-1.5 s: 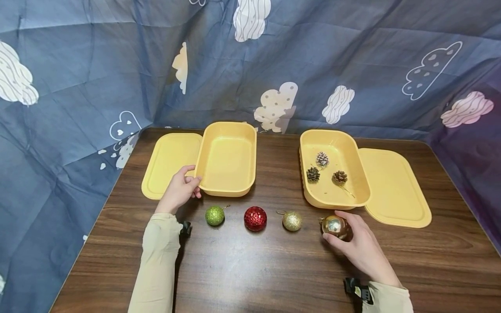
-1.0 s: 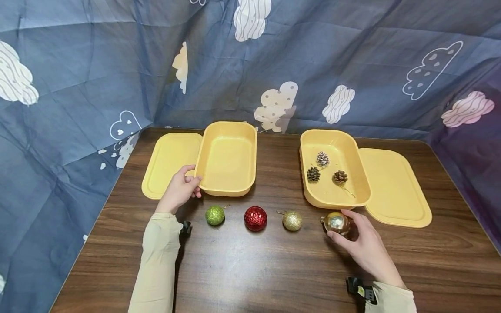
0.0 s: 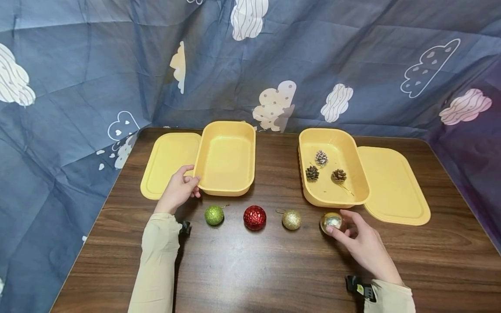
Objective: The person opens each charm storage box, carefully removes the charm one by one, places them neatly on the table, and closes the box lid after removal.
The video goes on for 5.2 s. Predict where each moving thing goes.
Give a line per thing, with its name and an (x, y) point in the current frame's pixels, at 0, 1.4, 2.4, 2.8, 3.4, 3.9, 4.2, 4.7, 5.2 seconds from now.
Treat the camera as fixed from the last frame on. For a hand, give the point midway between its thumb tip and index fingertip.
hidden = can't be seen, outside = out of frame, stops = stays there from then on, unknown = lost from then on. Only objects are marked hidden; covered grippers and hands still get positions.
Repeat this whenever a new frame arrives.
left hand: (206, 171) (205, 172) (207, 154) (264, 143) (317, 154) (329, 172) stops
right hand: (342, 219) (389, 188) (375, 191) stops

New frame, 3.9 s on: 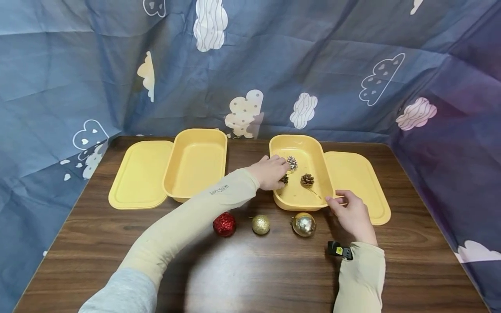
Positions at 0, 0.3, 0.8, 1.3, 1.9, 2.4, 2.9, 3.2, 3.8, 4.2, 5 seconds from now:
dark brown pine cone: (284, 179) (284, 179) hidden hidden hidden (288, 180) (292, 171) (289, 167) (280, 168) (268, 171) (226, 191)
left hand: (295, 175) (294, 177) (295, 178) (295, 179) (292, 185) (297, 179) (302, 175) (301, 170) (295, 170) (281, 173) (237, 191)

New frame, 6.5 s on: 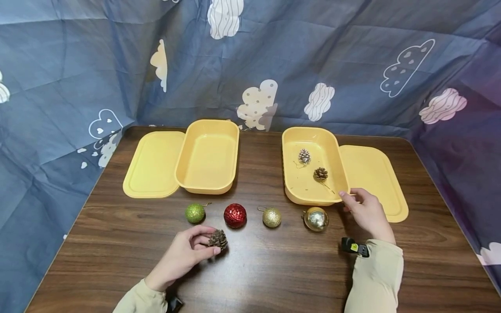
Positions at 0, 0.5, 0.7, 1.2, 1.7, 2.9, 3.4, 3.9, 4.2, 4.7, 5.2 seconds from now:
left hand: (226, 241) (227, 247) (227, 246) (225, 244) (225, 243) (224, 244) (226, 231) (234, 212) (245, 199) (271, 170) (300, 148)

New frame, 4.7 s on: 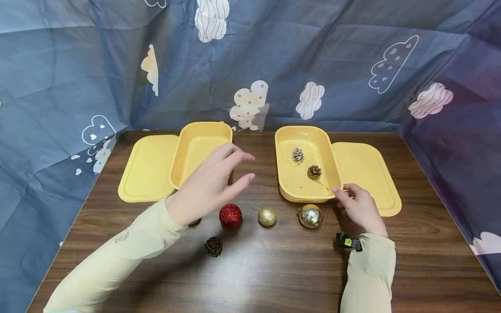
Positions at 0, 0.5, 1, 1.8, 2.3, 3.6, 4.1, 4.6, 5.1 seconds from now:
white-tipped pine cone: (297, 155) (297, 155) (297, 155) (297, 155) (297, 155) hidden hidden (300, 167) (300, 168)
left hand: (261, 168) (289, 146) (305, 119) (305, 116) (305, 142) (309, 164) (305, 169) stops

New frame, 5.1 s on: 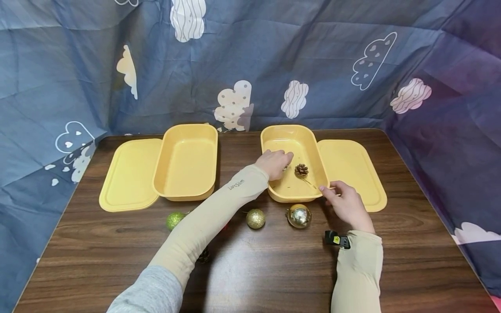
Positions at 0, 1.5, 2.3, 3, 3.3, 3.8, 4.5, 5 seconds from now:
white-tipped pine cone: (287, 167) (286, 150) (276, 143) (252, 144) (247, 150) (235, 164) (221, 193) (223, 211)
left hand: (292, 166) (298, 151) (287, 142) (264, 143) (259, 150) (247, 166) (230, 195) (234, 212)

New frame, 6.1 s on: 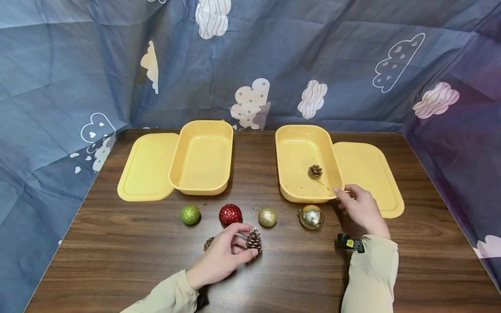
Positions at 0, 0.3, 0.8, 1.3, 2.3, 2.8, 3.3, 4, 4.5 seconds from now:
left hand: (264, 241) (265, 247) (265, 247) (266, 251) (267, 247) (267, 246) (266, 247) (266, 245) (266, 227)

